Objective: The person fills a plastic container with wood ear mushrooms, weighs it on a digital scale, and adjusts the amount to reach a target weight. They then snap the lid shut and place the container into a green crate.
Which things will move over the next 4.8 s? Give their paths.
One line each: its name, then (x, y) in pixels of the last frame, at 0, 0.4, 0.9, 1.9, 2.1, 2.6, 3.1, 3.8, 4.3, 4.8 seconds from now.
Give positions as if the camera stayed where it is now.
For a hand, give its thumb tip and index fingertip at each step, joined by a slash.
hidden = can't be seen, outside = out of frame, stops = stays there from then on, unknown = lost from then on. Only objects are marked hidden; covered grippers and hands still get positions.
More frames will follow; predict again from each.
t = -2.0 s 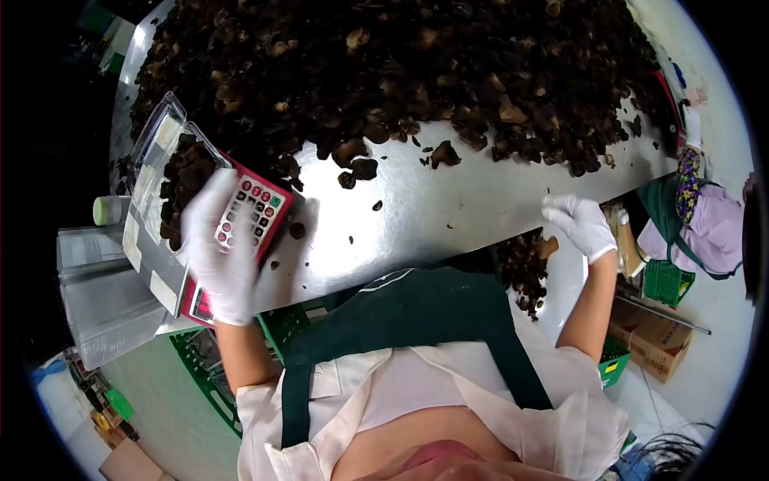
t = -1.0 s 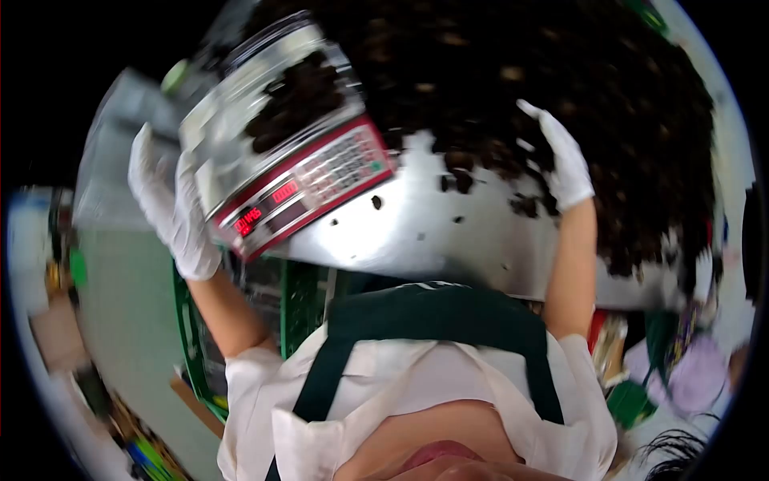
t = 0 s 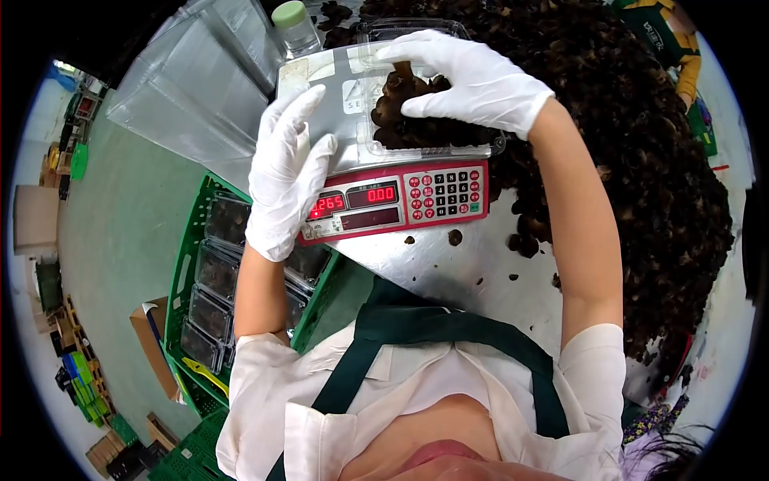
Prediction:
clear plastic clamshell container: (430, 102) (430, 102) (430, 102) (433, 105) (431, 106) (408, 192) (233, 318) hidden hidden hidden
left hand: (329, 138)/(323, 92) (322, 106)/(318, 56) (324, 77)/(320, 28) (375, 145)/(396, 103) (368, 141)/(356, 86) (350, 266)/(328, 212) (208, 363)/(199, 344) (146, 194)/(108, 169) (144, 75)/(136, 81) (414, 169)/(415, 148)
right hand: (413, 102)/(385, 56) (450, 118)/(434, 71) (443, 114)/(428, 68) (499, 132)/(491, 107) (499, 147)/(483, 120) (469, 228)/(470, 200) (327, 355)/(290, 324) (522, 277)/(523, 257) (525, 288)/(521, 279) (553, 294)/(565, 277)

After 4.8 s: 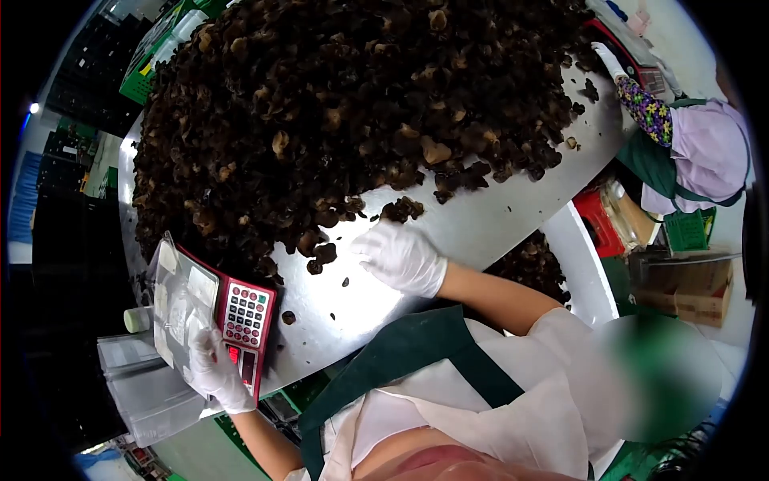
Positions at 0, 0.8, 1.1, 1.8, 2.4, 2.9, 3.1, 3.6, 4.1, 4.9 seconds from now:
clear plastic clamshell container: (178, 307) (185, 314) (184, 315) (194, 316) (193, 309) stops
handful of dark wood ear mushrooms: hidden (384, 117) (370, 110) (219, 231) (199, 310) stops
left hand: (213, 337)/(201, 331) (234, 357)/(205, 352) (194, 374)/(175, 370) (202, 358)/(175, 353) (203, 347)/(166, 345) (338, 358)/(335, 338) (332, 343)/(331, 337) (329, 301)/(327, 287) (320, 258)/(317, 250) (220, 342)/(212, 339)
right hand: (363, 261)/(347, 243) (368, 123)/(359, 102) (326, 108)/(325, 102) (160, 247)/(164, 253) (157, 282)/(162, 266) (341, 235)/(332, 229) (331, 281)/(322, 275) (353, 290)/(345, 281) (376, 228)/(366, 207) (292, 225)/(277, 215)

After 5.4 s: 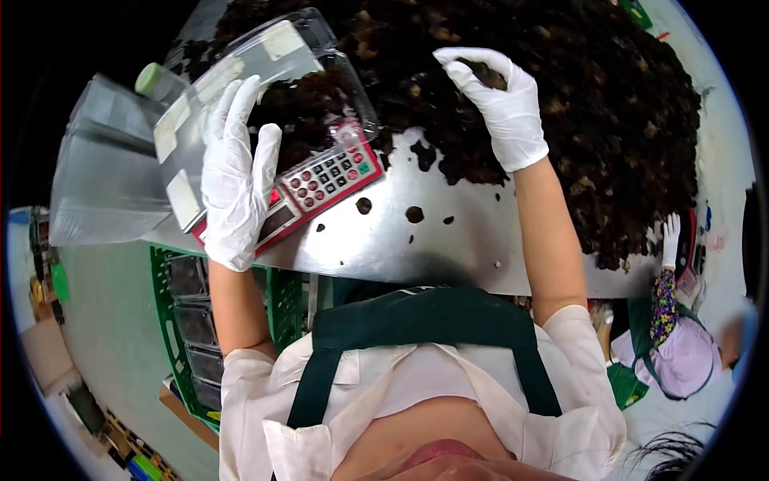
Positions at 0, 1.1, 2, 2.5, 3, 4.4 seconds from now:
left hand: (275, 126)/(258, 80) (123, 138)/(117, 104) (301, 136)/(272, 77) (245, 149)/(177, 108) (397, 195)/(411, 159) (465, 213)/(469, 192)
right hand: (445, 69)/(442, 56) (512, 112)/(500, 123) (286, 120)/(291, 73) (463, 147)/(461, 137) (444, 151)/(450, 136) (474, 218)/(484, 210)

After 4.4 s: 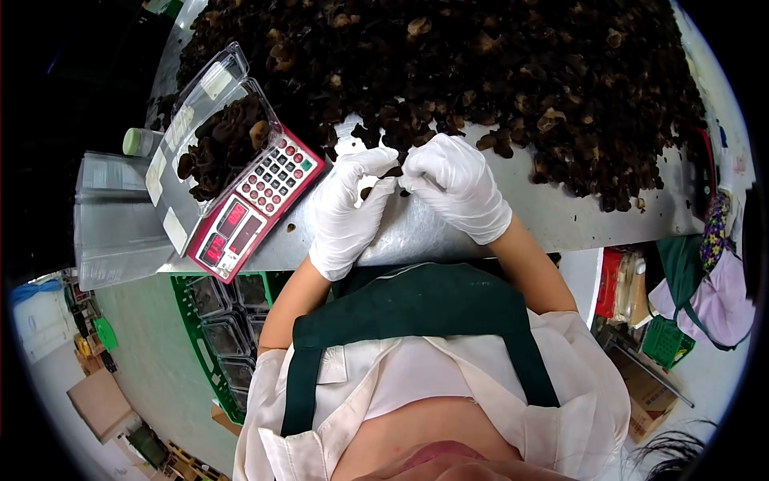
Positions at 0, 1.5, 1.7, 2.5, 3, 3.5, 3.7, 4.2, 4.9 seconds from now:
clear plastic clamshell container: (222, 138) (222, 138) (257, 130) (241, 143) (245, 136) (245, 139) (246, 146) (272, 179) (273, 215)
handful of dark wood ear mushrooms: (225, 147) (225, 147) (225, 147) (225, 147) (226, 141) (229, 145) (231, 153) (247, 204) (272, 223)
left hand: (392, 181)/(386, 159) (153, 154)/(144, 133) (175, 107)/(158, 105) (142, 140)/(138, 117) (192, 214)/(184, 172) (207, 213)/(190, 179) (209, 218)/(181, 192) (245, 288)/(209, 251) (224, 235)/(222, 218)
right hand: (402, 184)/(403, 172) (362, 149)/(351, 156) (288, 130)/(285, 113) (310, 111)/(314, 111) (258, 126)/(263, 122) (275, 124)/(271, 111) (279, 137)/(272, 122) (282, 189)/(273, 152) (323, 205)/(293, 173)

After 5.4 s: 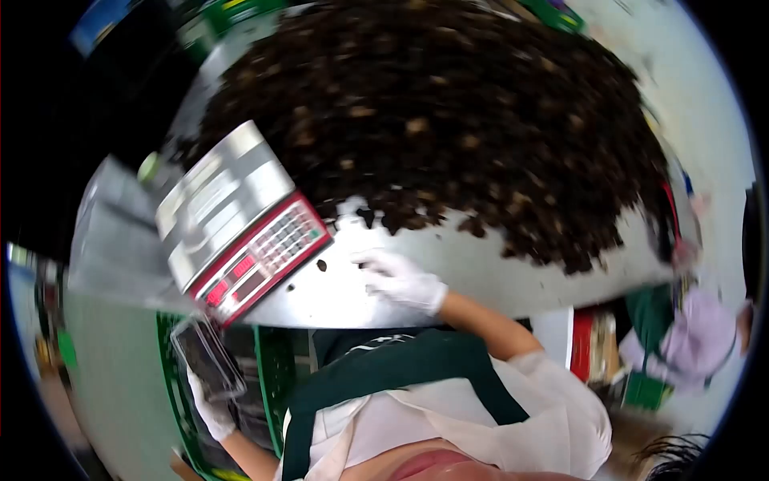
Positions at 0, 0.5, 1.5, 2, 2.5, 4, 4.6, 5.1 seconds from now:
light brown mushroom piece: hidden hidden (524, 202) (520, 200) (567, 319) hidden hidden hidden
left hand: (192, 378)/(195, 357) (216, 352)/(210, 358) (231, 237)/(227, 235) (339, 250)/(339, 217) (484, 232)/(503, 213) (370, 215)/(365, 203) (366, 248)/(364, 236) (402, 222)/(408, 207)
right hand: (361, 277)/(348, 262) (390, 278)/(381, 268) (448, 264)/(450, 243) (518, 199)/(520, 187) (577, 301)/(573, 305) (453, 248)/(461, 217) (440, 245)/(449, 218) (474, 221)/(475, 213)

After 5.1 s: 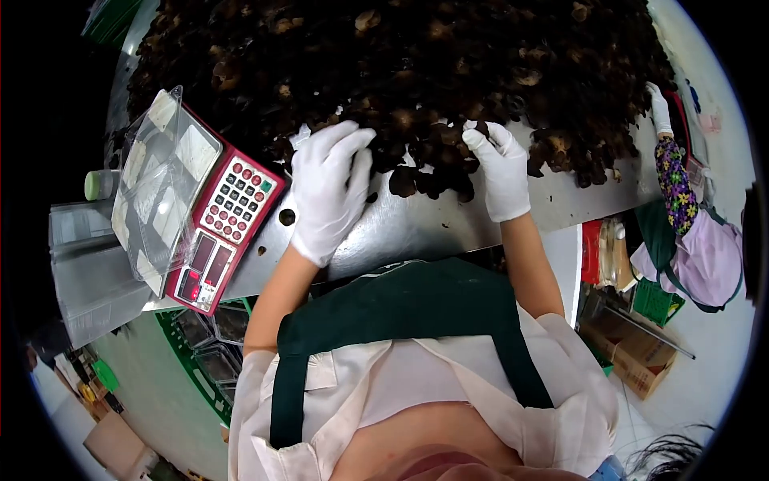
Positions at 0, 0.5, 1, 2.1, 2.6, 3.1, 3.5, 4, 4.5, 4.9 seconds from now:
brown wood ear mushroom clump: hidden (371, 104) (386, 132) (417, 197) hidden hidden hidden hidden hidden hidden
brown wood ear mushroom piece: hidden hidden hidden hidden (465, 145) (466, 141) (455, 152) (456, 149) (455, 215) (451, 209)
left hand: (366, 153)/(369, 134) (381, 111)/(370, 86) (409, 137)/(398, 111) (436, 207)/(434, 185) (395, 144)/(414, 115) (455, 152)/(450, 145) (448, 156)/(448, 158) (453, 167)/(450, 170) (443, 212)/(442, 219) (436, 207)/(437, 216)
right hand: (463, 135)/(463, 123) (492, 111)/(474, 110) (466, 123)/(477, 100) (511, 196)/(512, 191) (477, 152)/(472, 120) (475, 143)/(470, 126) (465, 162)/(469, 147) (465, 162)/(469, 143) (461, 214)/(460, 202) (459, 206)/(456, 193)

